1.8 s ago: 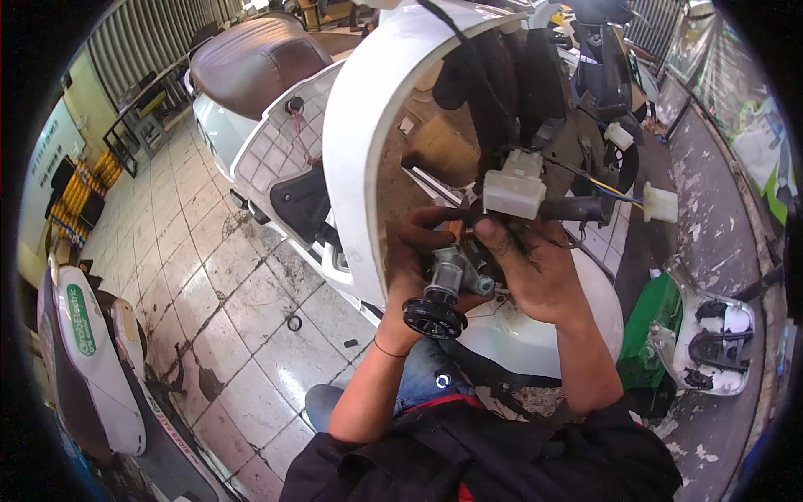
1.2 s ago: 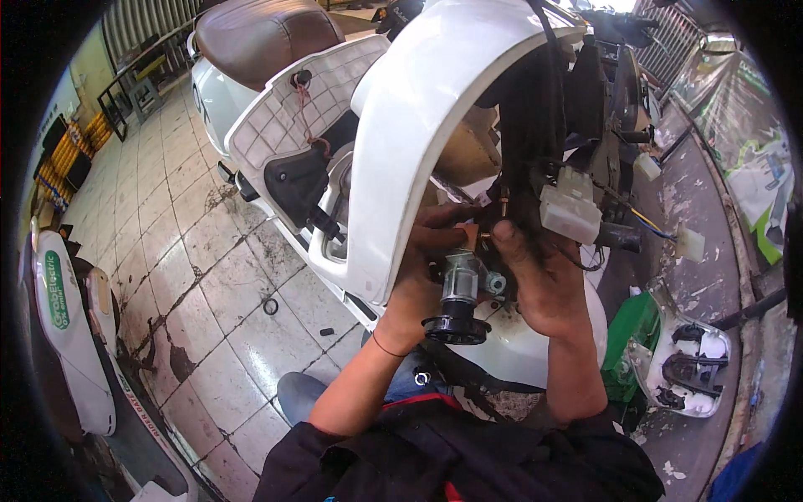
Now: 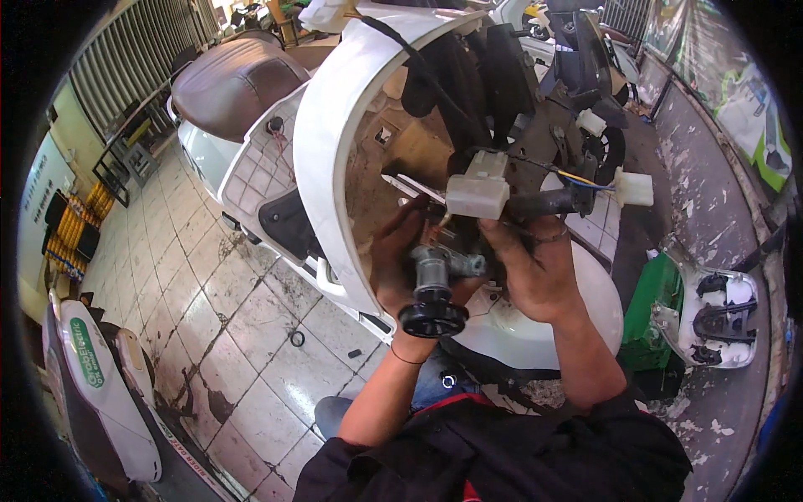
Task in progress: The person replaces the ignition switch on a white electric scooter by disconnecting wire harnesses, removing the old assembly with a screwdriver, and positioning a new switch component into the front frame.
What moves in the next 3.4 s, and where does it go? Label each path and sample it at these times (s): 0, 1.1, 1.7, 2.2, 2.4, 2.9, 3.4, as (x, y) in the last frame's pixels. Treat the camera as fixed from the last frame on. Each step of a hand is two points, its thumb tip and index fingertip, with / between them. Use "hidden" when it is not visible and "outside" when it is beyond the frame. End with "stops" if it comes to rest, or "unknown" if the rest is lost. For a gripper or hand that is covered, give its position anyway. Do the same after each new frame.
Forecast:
ignition switch assembly with round black dial: (434, 279) (461, 252) (477, 240) (477, 237) (486, 236) (485, 236) (478, 238)
left hand: (472, 262)/(447, 225) (508, 269)/(461, 215) (528, 251)/(467, 186) (532, 258)/(477, 199) (527, 261)/(491, 211) (542, 265)/(494, 199) (526, 251)/(470, 193)
right hand: (487, 228)/(480, 209) (501, 286)/(510, 286) (489, 228)/(446, 234) (491, 242)/(444, 228) (501, 273)/(454, 262) (498, 210)/(449, 190) (477, 208)/(433, 183)

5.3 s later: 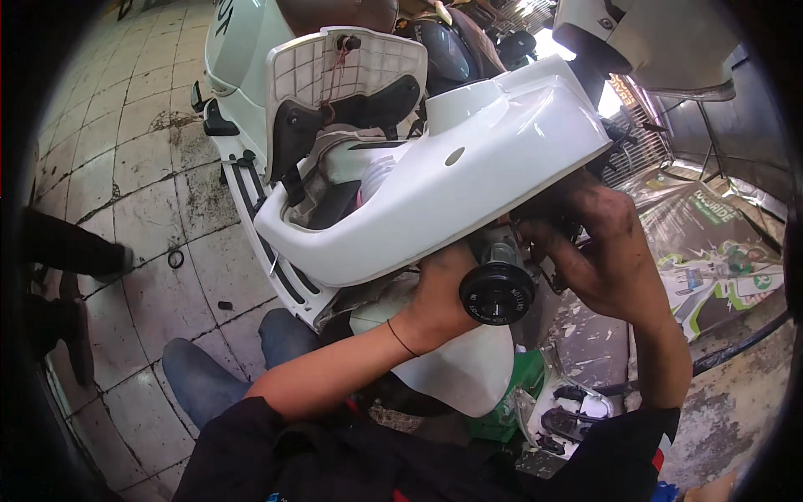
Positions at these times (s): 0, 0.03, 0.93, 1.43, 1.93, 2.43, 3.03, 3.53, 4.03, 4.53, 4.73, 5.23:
ignition switch assembly with round black dial: (499, 266) (500, 267) (501, 272) (500, 272) (498, 272) (499, 269) (501, 268) (499, 271) (485, 270) (458, 266) (454, 267) (459, 258)
left hand: (526, 293)/(503, 208) (528, 293)/(503, 207) (532, 289)/(513, 219) (527, 290)/(506, 211) (530, 279)/(507, 216) (530, 281)/(504, 213) (531, 291)/(504, 211) (530, 284)/(505, 215) (515, 292)/(497, 227) (480, 292)/(483, 257) (474, 292)/(478, 259) (479, 287)/(486, 256)
right hand: (541, 238)/(548, 197) (540, 239)/(547, 197) (543, 234)/(544, 207) (544, 230)/(541, 203) (544, 230)/(539, 207) (541, 232)/(537, 209) (549, 224)/(545, 195) (538, 231)/(539, 208) (536, 237)/(541, 193) (520, 241)/(517, 197) (513, 245)/(512, 200) (523, 238)/(520, 197)

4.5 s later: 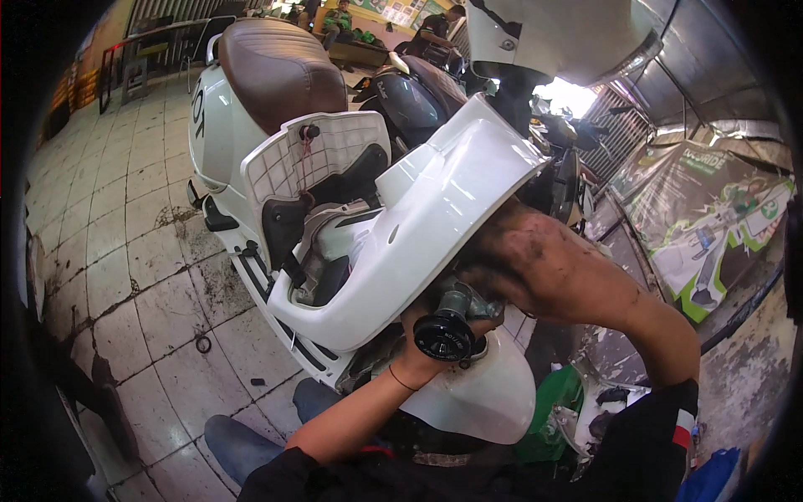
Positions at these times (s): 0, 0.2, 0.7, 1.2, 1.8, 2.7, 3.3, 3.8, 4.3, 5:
ignition switch assembly with round black dial: (453, 310) (449, 312) (451, 303) (484, 298) (405, 297) (374, 268) (341, 199) (309, 203) (332, 239) (412, 279)
left hand: (481, 328)/(472, 296) (474, 330)/(468, 300) (476, 324)/(474, 296) (500, 333)/(480, 289) (442, 317)/(470, 298) (438, 291)/(424, 266) (390, 236)/(393, 222) (379, 232)/(379, 215) (382, 297)/(377, 260) (466, 332)/(441, 265)
right hand: (482, 281)/(468, 244) (478, 285)/(465, 247) (488, 276)/(473, 242) (507, 276)/(493, 230) (459, 281)/(455, 249) (456, 263)/(449, 241) (362, 453)/(365, 425) (319, 420)/(301, 420) (325, 423)/(318, 421) (360, 314)/(352, 312)

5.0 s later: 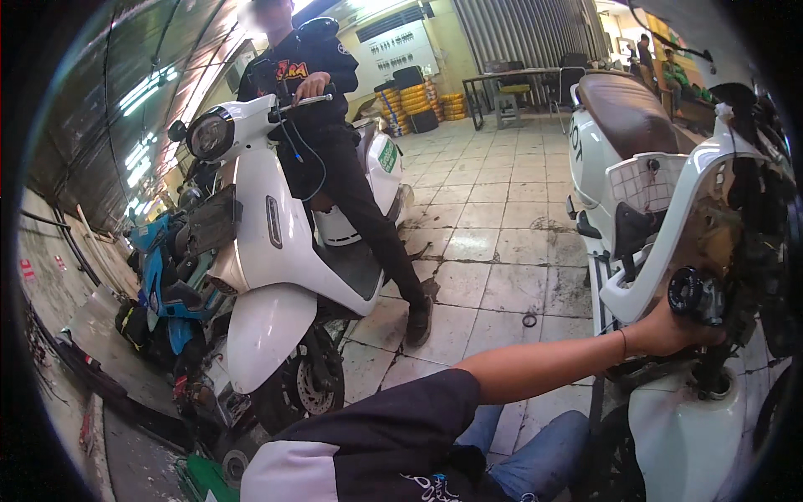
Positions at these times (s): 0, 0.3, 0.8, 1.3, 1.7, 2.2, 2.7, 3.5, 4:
ignition switch assembly with round black dial: (700, 297) (727, 308) hidden hidden hidden (703, 286) (688, 292) (696, 295) (698, 284)
long screwdriver with green and black handle: hidden hidden hidden hidden hidden hidden outside (754, 384) hidden
left hand: (714, 344)/(717, 275) (719, 360)/(723, 276) (361, 372)/(324, 370) (336, 420)/(302, 426) (430, 454)/(420, 446) (556, 301)/(551, 286) (691, 322)/(690, 310) (729, 315)/(718, 299) (723, 306)/(719, 270)
right hand: (657, 358)/(652, 356) (656, 387)/(651, 384) (592, 448)/(587, 449) (587, 474)/(582, 475) (586, 493)/(580, 494) outside outside (751, 393)/(762, 370) unknown

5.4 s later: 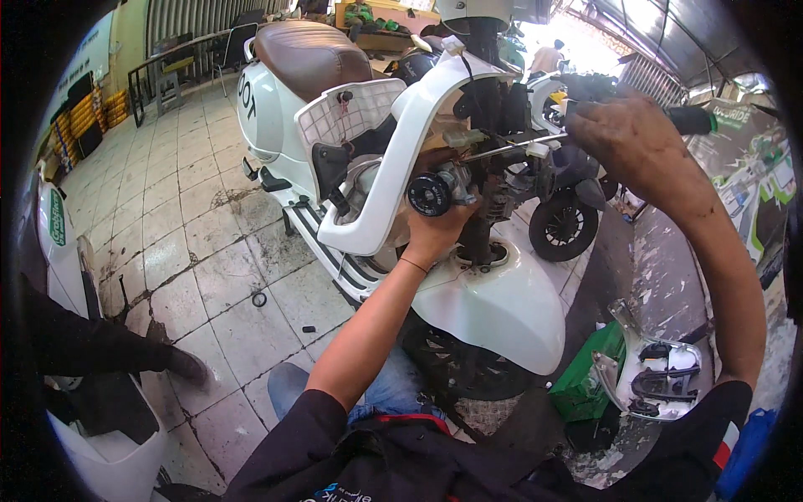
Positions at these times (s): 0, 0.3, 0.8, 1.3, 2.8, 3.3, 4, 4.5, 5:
ignition switch assembly with round black dial: (442, 188) (440, 186) (445, 183) (448, 184) (447, 190) (441, 188) (452, 186) (452, 197) (454, 201)
long screwdriver with green and black handle: (590, 133) (588, 137) (585, 132) (578, 118) (593, 137) (584, 141) (580, 120) (634, 122) (656, 380)
right hand: (592, 137)/(583, 128) (594, 137)/(575, 123) (601, 137)/(577, 126) (593, 124)/(575, 116) (647, 154)/(652, 120) (636, 135)/(653, 116) (632, 116)/(640, 87) (682, 127)/(697, 109) (644, 405)/(643, 407)

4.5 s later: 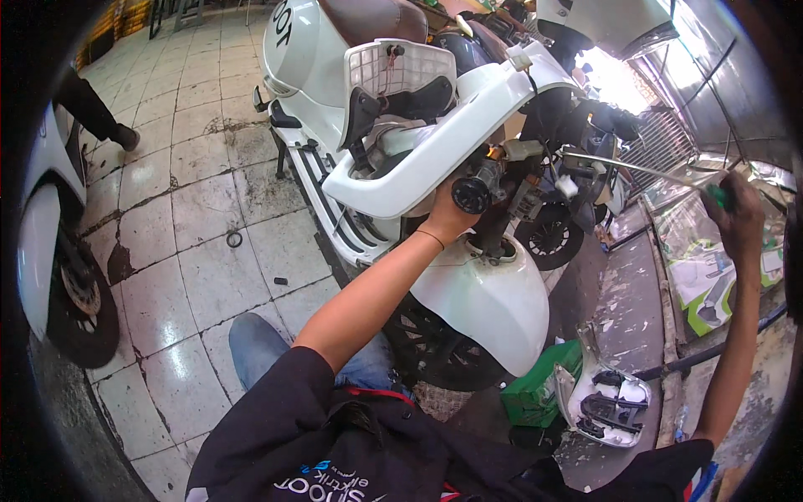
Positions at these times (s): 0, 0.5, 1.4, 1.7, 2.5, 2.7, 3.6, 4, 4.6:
ignition switch assembly with round black dial: (481, 184) (482, 189) (480, 172) (483, 167) (478, 170) (482, 148) (486, 153) (481, 172) (486, 151)
long screwdriver with green and black handle: (669, 177) (610, 405) hidden hidden hidden hidden hidden hidden hidden
left hand: (498, 202)/(487, 173) (507, 210)/(507, 172) (498, 179)/(491, 176) (495, 169)/(490, 169) (462, 167)/(484, 161) (463, 136)/(493, 137) (467, 133)/(493, 126) (465, 139)/(500, 136) (463, 135)/(498, 127)
right hand: (708, 198)/(724, 189) (596, 426)/(593, 427) (618, 325)/(624, 321) (543, 173)/(551, 131) (540, 211)/(547, 125) (533, 205)/(546, 124) (546, 146)/(554, 112) (555, 120)/(560, 99) (538, 157)/(529, 120)

